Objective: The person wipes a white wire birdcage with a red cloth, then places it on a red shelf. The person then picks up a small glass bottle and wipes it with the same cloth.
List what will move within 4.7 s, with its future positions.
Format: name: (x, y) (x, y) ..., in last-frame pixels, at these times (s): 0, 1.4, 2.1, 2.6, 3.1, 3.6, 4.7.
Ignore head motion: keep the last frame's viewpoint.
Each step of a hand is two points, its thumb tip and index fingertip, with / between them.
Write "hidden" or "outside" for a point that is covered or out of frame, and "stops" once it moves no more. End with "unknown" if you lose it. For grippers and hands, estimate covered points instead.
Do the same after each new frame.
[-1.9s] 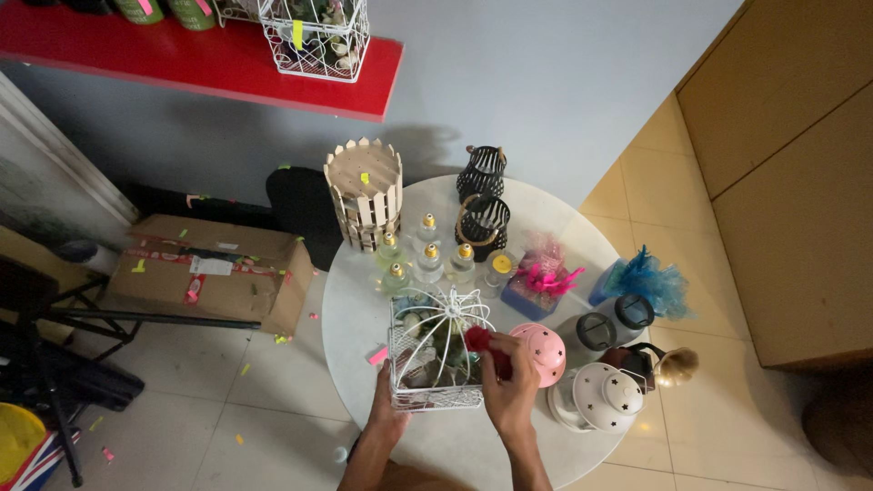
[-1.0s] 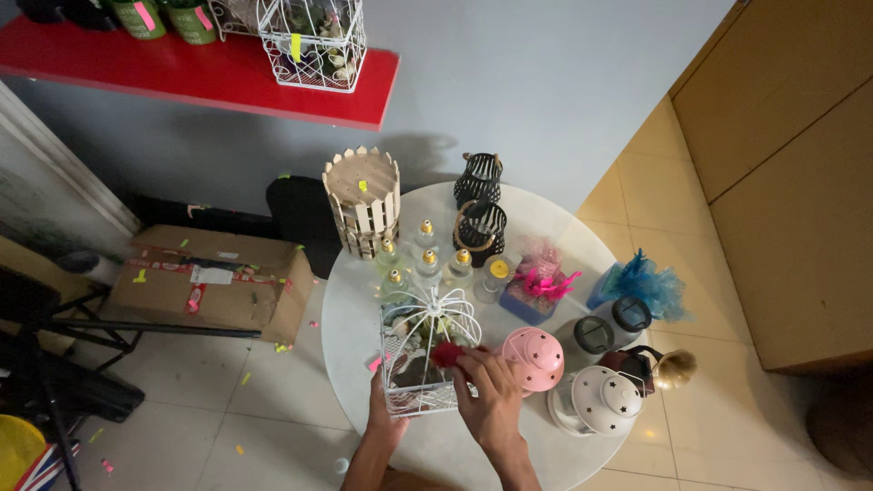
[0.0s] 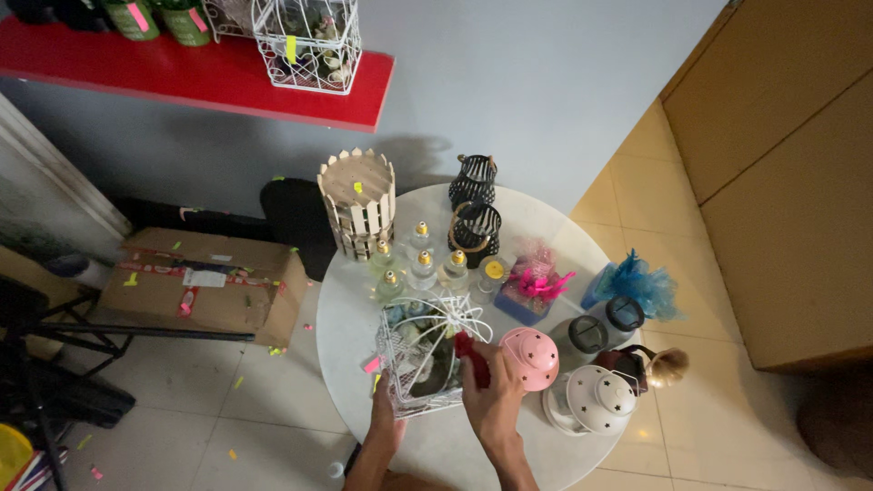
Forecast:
red cloth: (471, 355) (471, 362) (460, 362) (455, 375) (455, 368) (444, 354) (440, 369)
left hand: (385, 371)/(406, 361) (391, 375)/(410, 367) (388, 372)/(407, 361) (391, 380)/(405, 363) (397, 379)/(398, 356) stops
right hand: (466, 359)/(476, 345) (466, 366)/(477, 353) (454, 368)/(468, 354) (450, 380)/(459, 365) (450, 375)/(460, 359) (445, 363)/(450, 349) (435, 376)/(445, 365)

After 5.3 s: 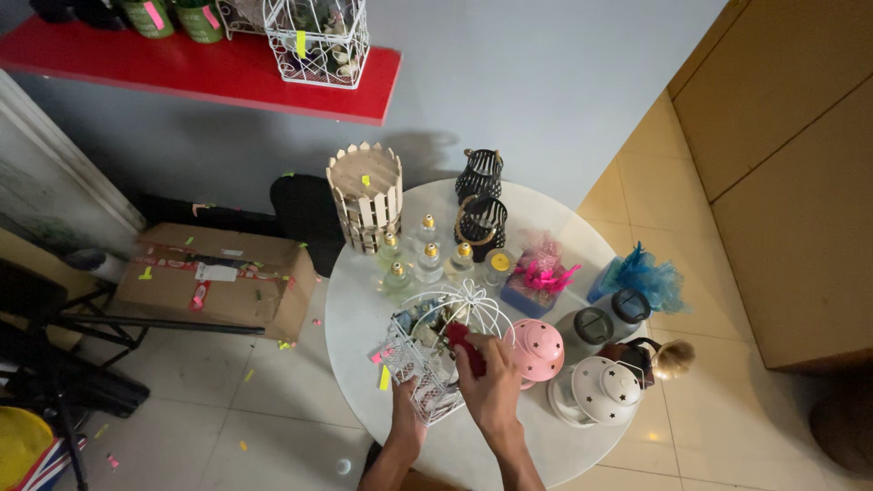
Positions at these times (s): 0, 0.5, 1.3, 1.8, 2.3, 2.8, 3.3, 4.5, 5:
white wire birdcage with flowers: (442, 349) (444, 344) (437, 324) (435, 317) (424, 313) (417, 308) (415, 308) (421, 298) (409, 303)
red cloth: (462, 344) (449, 367) (435, 348) (453, 304) (413, 326) (416, 315) (423, 310) (443, 311) (448, 311)
left hand: (416, 380)/(408, 359) (411, 377)/(417, 360) (403, 358)/(416, 343) (405, 348)/(405, 329) (384, 343)/(389, 328) (384, 336)/(388, 321) (385, 339)/(384, 317) (363, 323)/(373, 318) (363, 302)/(364, 285)
right hand: (459, 348)/(469, 339) (441, 374)/(454, 363) (428, 355)/(438, 345) (447, 307)/(459, 301) (406, 331)/(417, 323) (406, 317)/(417, 309) (415, 313)/(426, 306) (441, 319)/(445, 331) (449, 319)/(453, 331)

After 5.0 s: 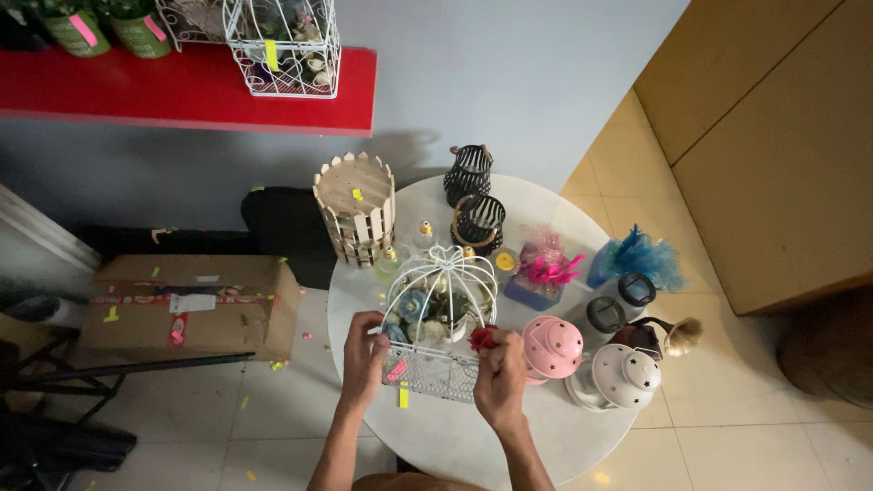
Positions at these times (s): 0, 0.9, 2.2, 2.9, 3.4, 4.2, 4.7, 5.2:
white wire birdcage with flowers: (438, 331) (451, 345) (433, 331) (440, 333) (438, 333) (444, 334) stops
red cloth: (483, 338) (506, 333) (436, 346) (425, 347) (467, 335) (443, 339) (463, 338) (432, 346)
left hand: (388, 336)/(383, 315) (421, 356)/(417, 352) (398, 348)/(395, 351) (409, 356)/(410, 354) (421, 353)/(406, 357) (423, 357)/(411, 361) (428, 356)/(414, 361) (420, 359)/(417, 362)
right hand: (483, 346)/(492, 360) (509, 337)/(522, 351) (445, 369)/(438, 352) (433, 370)/(425, 350) (479, 351)/(477, 329) (446, 369)/(450, 345) (463, 362)/(469, 336) (449, 381)/(440, 352)

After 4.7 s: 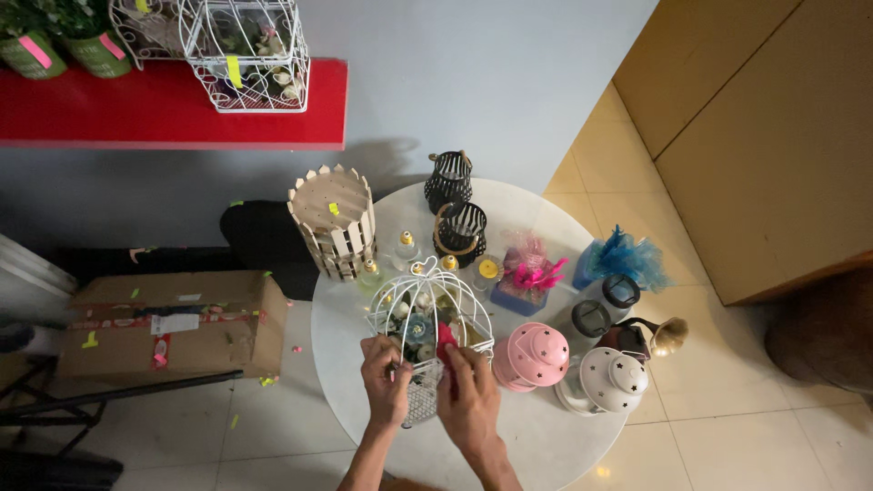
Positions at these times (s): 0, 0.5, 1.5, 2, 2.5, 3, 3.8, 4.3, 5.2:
red cloth: (446, 346) (414, 356) (423, 358) (475, 344) (439, 352) (479, 340) (428, 375) (433, 363) (452, 361)
left hand: (412, 366)/(398, 372) (404, 370)/(400, 372) (405, 367)/(407, 368) (416, 369)/(403, 375) (417, 368)/(406, 374) (411, 365)/(400, 370) (400, 352)/(392, 357) (404, 342)/(406, 357) (414, 354)/(410, 357)
right hand: (447, 370)/(451, 344) (434, 391)/(422, 362) (434, 390)/(421, 365) (485, 371)/(478, 346) (449, 387)/(438, 362) (488, 369)/(481, 349) (434, 409)/(420, 394) (436, 393)/(429, 378) (452, 384)/(454, 373)

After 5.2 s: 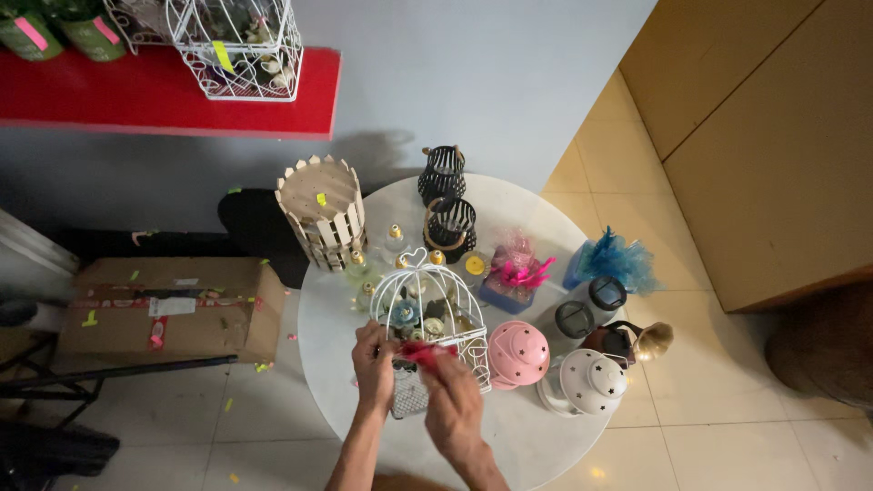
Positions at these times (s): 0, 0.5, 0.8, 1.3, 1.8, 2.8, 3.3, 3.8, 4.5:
white wire birdcage with flowers: (428, 336) (419, 334) (405, 333) (384, 334) (375, 332) (361, 326) stops
red cloth: (426, 355) (410, 376) (406, 345) (369, 371) (356, 365) (357, 377) (378, 378) (359, 396) (385, 390)
left hand: (395, 346)/(391, 349) (390, 341)/(379, 347) (374, 340)/(368, 349) (355, 338)/(343, 345) (342, 337)/(328, 348) (321, 332)/(314, 341) stops
right hand: (425, 378)/(426, 367) (417, 395)/(413, 392) (415, 370)/(408, 356) (369, 396)/(366, 395) (359, 391)/(361, 389) (356, 403)/(349, 396) (399, 393)/(385, 383) (385, 409)/(369, 401) (396, 403)/(380, 386)

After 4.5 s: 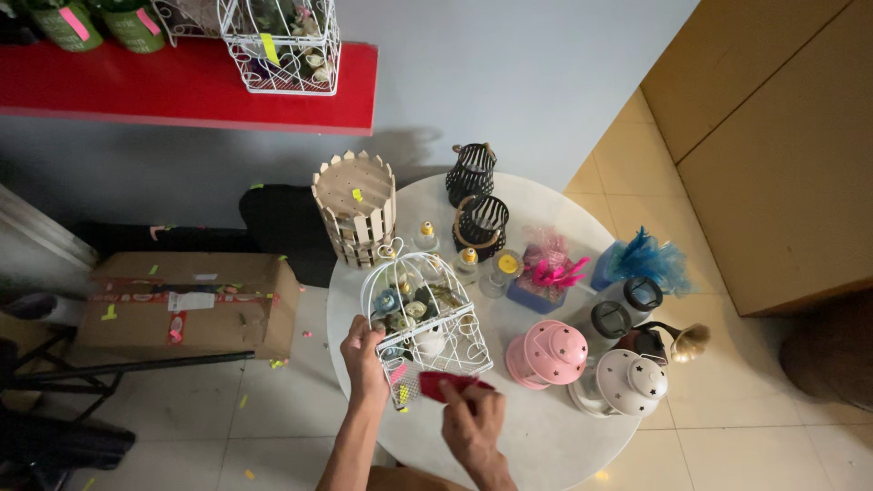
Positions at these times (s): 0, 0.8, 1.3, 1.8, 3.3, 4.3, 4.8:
white wire birdcage with flowers: (423, 325) (432, 324) (438, 323) (440, 312) (431, 309) (428, 309) (423, 308)
red cloth: (447, 386) (461, 383) (429, 402) (468, 380) (458, 383) (463, 371) (451, 369)
left hand: (381, 330)/(371, 341) (386, 330)/(377, 337) (393, 330)/(387, 329) (394, 323)/(388, 326) (368, 315)/(380, 310) (366, 325)/(380, 303) (363, 324)/(373, 304)
right hand: (456, 399)/(445, 383) (467, 394)/(460, 381) (441, 412)/(433, 400) (463, 382)/(482, 378) (456, 380)/(464, 367) (464, 366)/(468, 350) (441, 371)/(452, 357)

